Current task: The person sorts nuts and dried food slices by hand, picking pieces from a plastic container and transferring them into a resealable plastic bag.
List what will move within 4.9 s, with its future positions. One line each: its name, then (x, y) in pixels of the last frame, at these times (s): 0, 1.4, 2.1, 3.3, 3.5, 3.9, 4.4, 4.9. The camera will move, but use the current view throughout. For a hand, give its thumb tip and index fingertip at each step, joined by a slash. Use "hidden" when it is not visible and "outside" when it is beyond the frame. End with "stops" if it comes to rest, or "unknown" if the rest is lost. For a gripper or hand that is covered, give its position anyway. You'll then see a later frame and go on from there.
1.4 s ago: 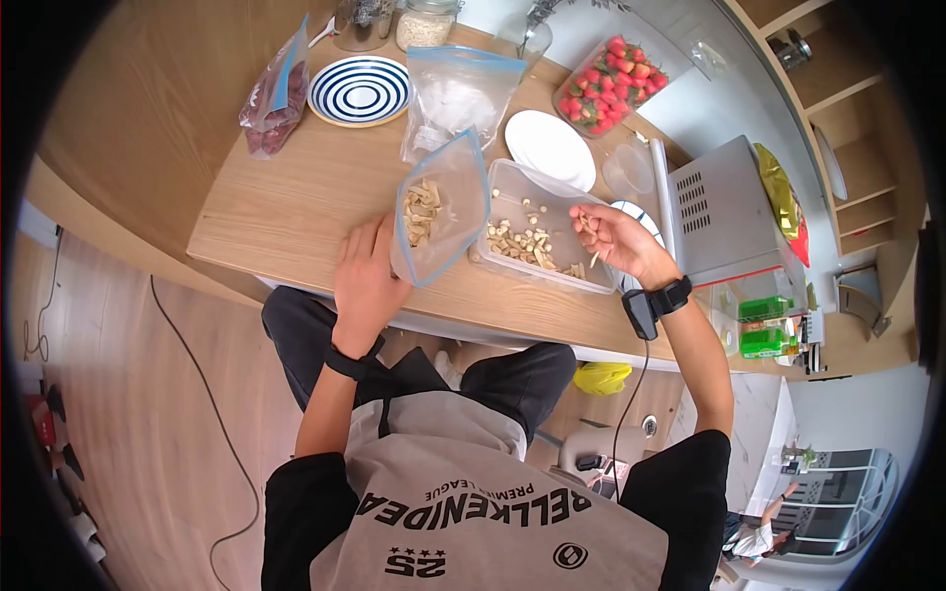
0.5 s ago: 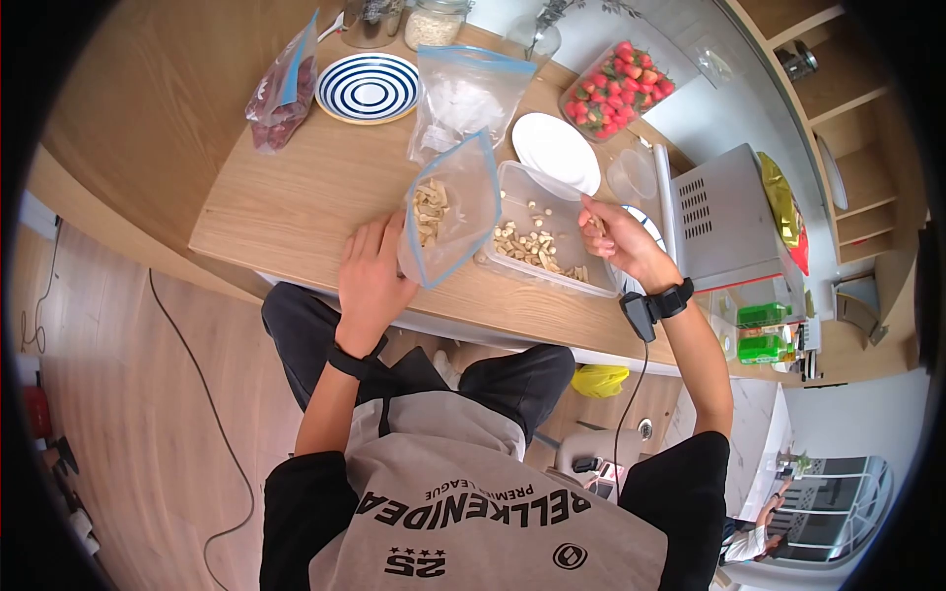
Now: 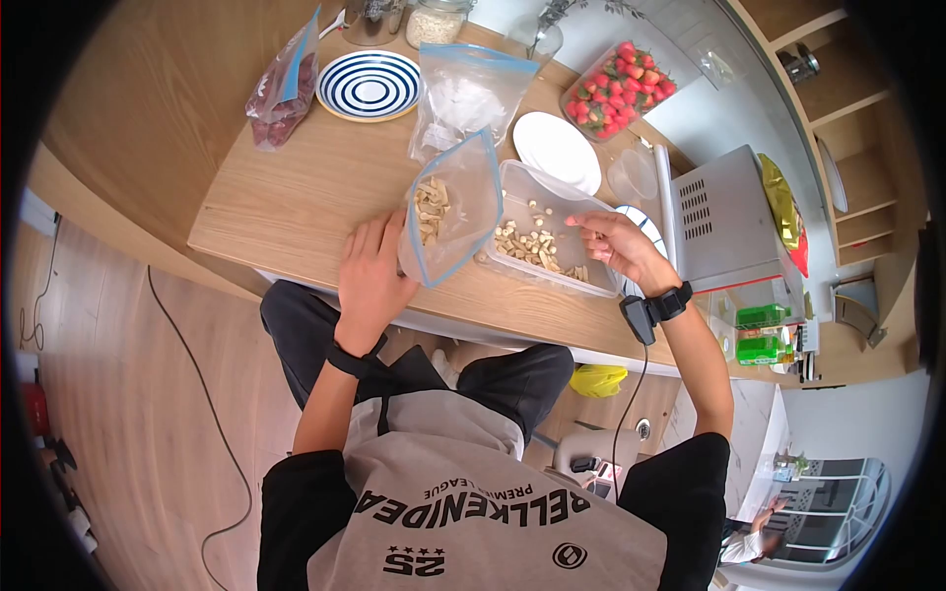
small bunch of pale dried slices: (596, 235) (596, 225) (584, 215) (515, 153) (510, 157) hidden hidden hidden
right hand: (582, 217)/(566, 223) (595, 205)/(579, 202) (588, 206)/(583, 208) (514, 132)/(473, 107) (515, 126)/(468, 103) (576, 164)/(544, 143) (568, 280)/(561, 262) (560, 276)/(557, 265)

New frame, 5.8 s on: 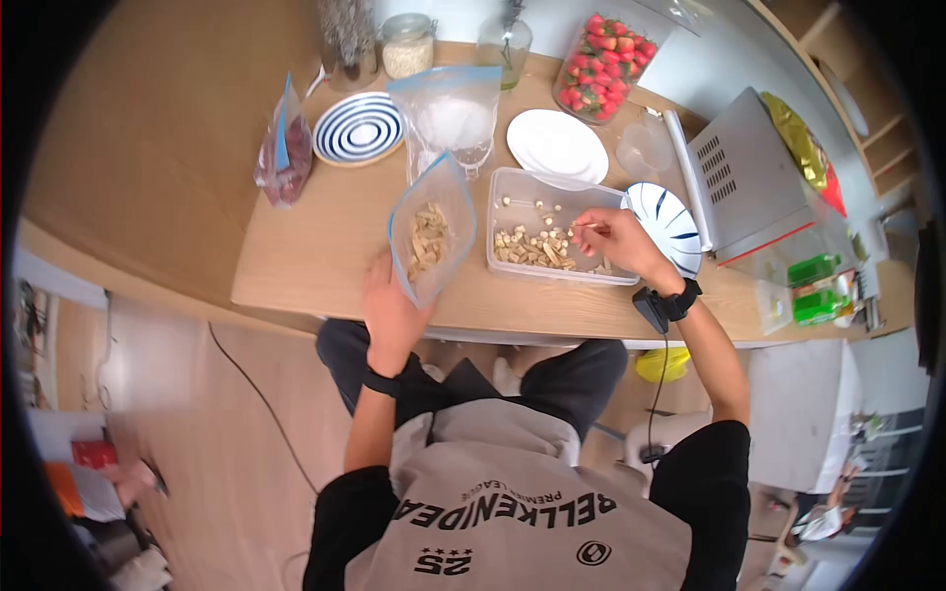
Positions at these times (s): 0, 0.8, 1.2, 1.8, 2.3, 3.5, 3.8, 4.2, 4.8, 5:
clear zip bag of pale dried slices: (430, 230) (405, 242) (403, 241) (418, 235) stops
small bunch of pale dried slices: (593, 226) (602, 218) (602, 215) (606, 204) hidden hidden hidden hidden hidden hidden
small bunch of pale dried slices: hidden hidden hidden hidden hidden (552, 232) (547, 233) (580, 220) stops
right hand: (579, 231)/(573, 231) (591, 220)/(589, 218) (592, 216)/(582, 216) (594, 204)/(582, 197) (467, 180)/(450, 172) (554, 235)/(553, 236) (558, 227)/(559, 235) (572, 217)/(572, 225) (589, 226)/(571, 207) (587, 222)/(575, 204)

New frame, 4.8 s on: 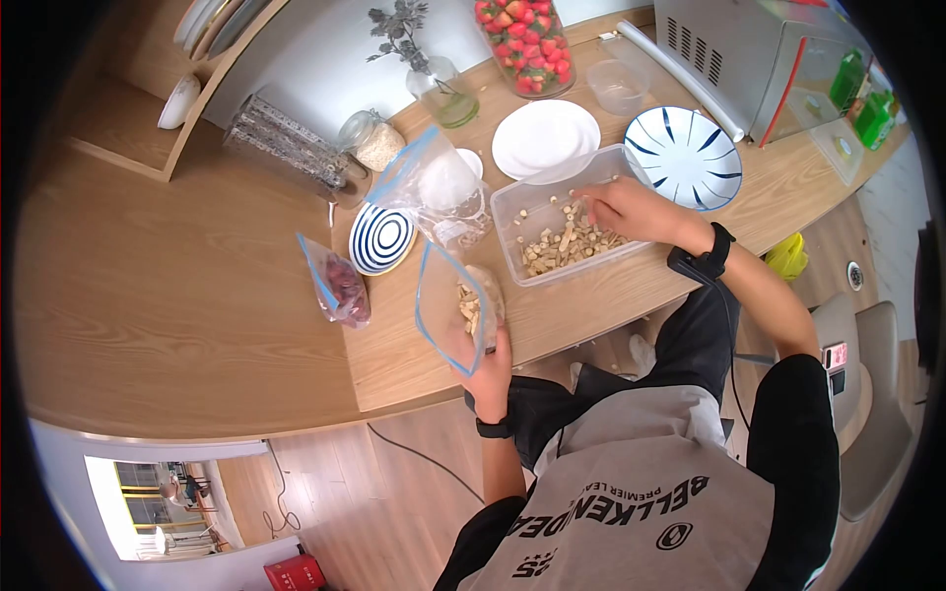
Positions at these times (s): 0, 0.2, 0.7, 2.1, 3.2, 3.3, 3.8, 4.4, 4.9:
clear zip bag of pale dried slices: (460, 306) (459, 303) (461, 312) (475, 295) (475, 292) (475, 292) (474, 290) (478, 287) (485, 287)
small bunch of pale dried slices: (584, 202) (582, 201) (457, 318) hidden hidden hidden hidden hidden hidden
small bunch of pale dried slices: hidden hidden hidden (593, 210) (590, 166) (591, 161) (590, 151) (533, 174) (424, 269)
right hand: (598, 206)/(573, 198) (589, 208)/(570, 197) (459, 292)/(443, 270) (586, 226)/(586, 215) (586, 158)/(589, 172) (587, 155)/(597, 169) (592, 150)/(607, 163) (522, 165)/(542, 179) (407, 257)/(434, 264)

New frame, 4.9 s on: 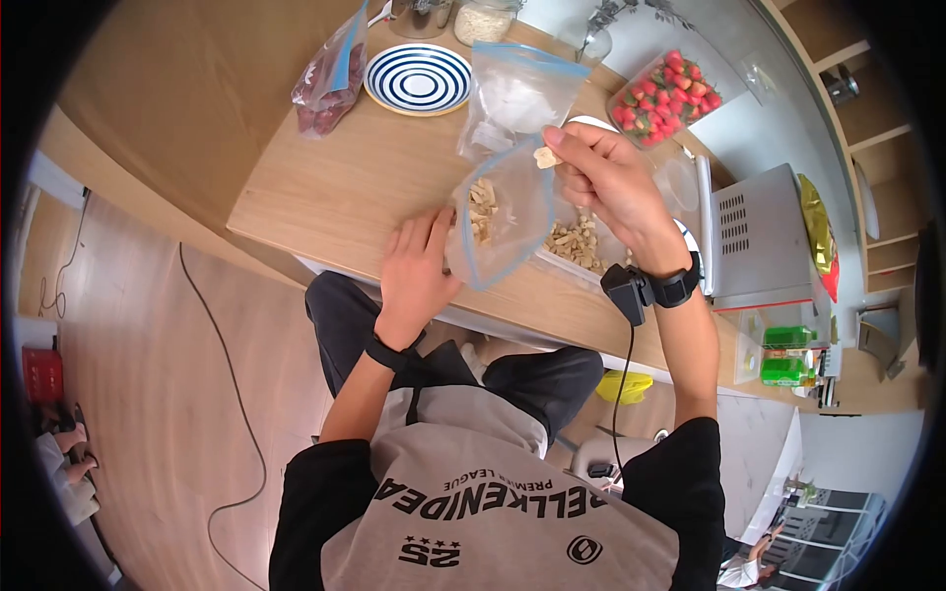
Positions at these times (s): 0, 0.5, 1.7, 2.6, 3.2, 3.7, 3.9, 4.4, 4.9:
small bunch of pale dried slices: hidden hidden hidden hidden hidden hidden hidden (605, 241) (621, 223)
right hand: (547, 133)/(560, 164) (564, 112)/(552, 144) (576, 114)/(520, 108) (556, 188)/(506, 128) (614, 262)/(612, 241) (590, 271)/(587, 253) (589, 267)/(591, 258) (605, 247)/(600, 245) (628, 223)/(621, 223)

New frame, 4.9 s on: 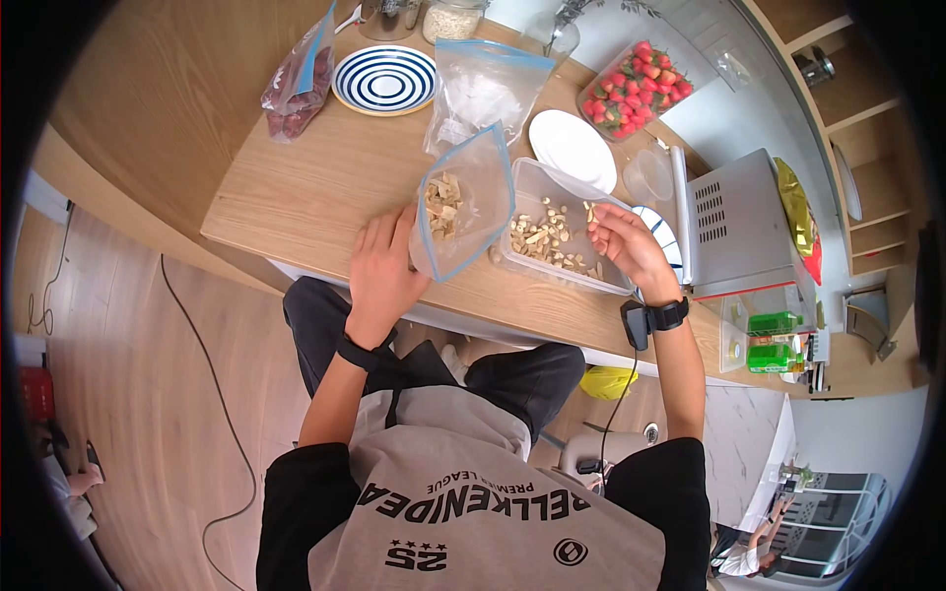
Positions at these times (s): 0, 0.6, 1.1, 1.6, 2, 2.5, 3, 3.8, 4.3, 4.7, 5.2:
small bunch of pale dried slices: (591, 213) (537, 161) (520, 156) (508, 163) hidden hidden hidden hidden hidden hidden hidden
pale dried slice: hidden hidden hidden hidden hidden hidden hidden hidden (540, 238) (539, 237) (559, 196)
right hand: (598, 212)/(591, 212) (552, 161)/(537, 166) (527, 162)/(507, 166) (517, 176)/(503, 175) (521, 176)/(499, 162) (557, 215)/(547, 200) (550, 245)/(545, 237) (554, 234)/(561, 237) (566, 204)/(576, 215) (547, 244)/(547, 236) (560, 219)/(560, 212)

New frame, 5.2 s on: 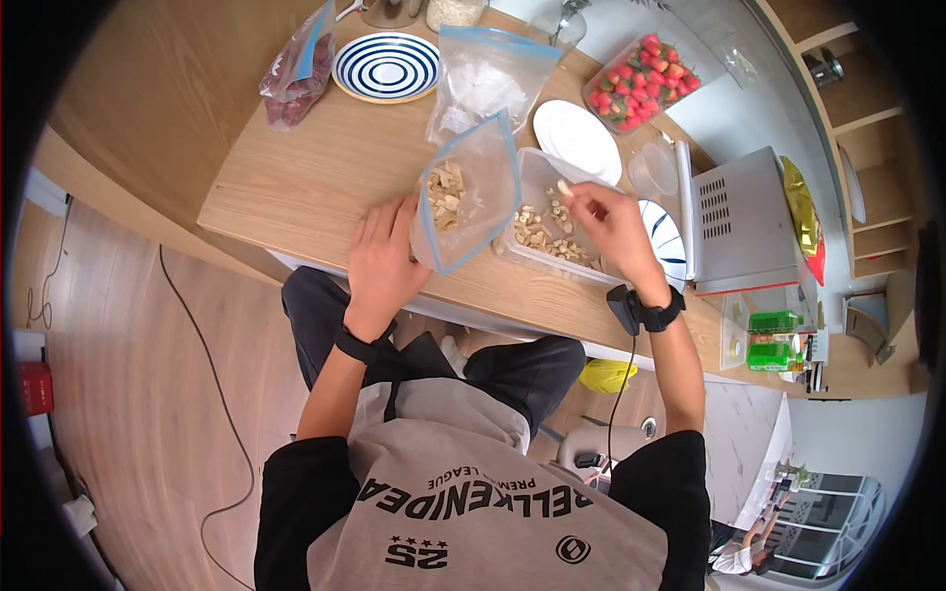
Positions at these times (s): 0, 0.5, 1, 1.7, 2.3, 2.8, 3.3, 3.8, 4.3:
clear zip bag of pale dried slices: (464, 192) (449, 192) (418, 194) (407, 196) (416, 194) stops
clear rectangular plastic container of nuts and slices: (565, 216) (565, 216) (571, 224) (564, 230) stops
left hand: (429, 244)/(416, 196) (429, 246)/(419, 207) (434, 240)/(419, 198) (432, 234)/(420, 211) (438, 232)/(429, 209) (437, 237)/(427, 210) (434, 238)/(421, 210) (438, 237)/(428, 212) (439, 235)/(430, 210)
right hand: (565, 211)/(565, 204) (574, 193)/(570, 170) (538, 270)/(539, 262) (535, 283)/(540, 273) (532, 293)/(535, 278) stops

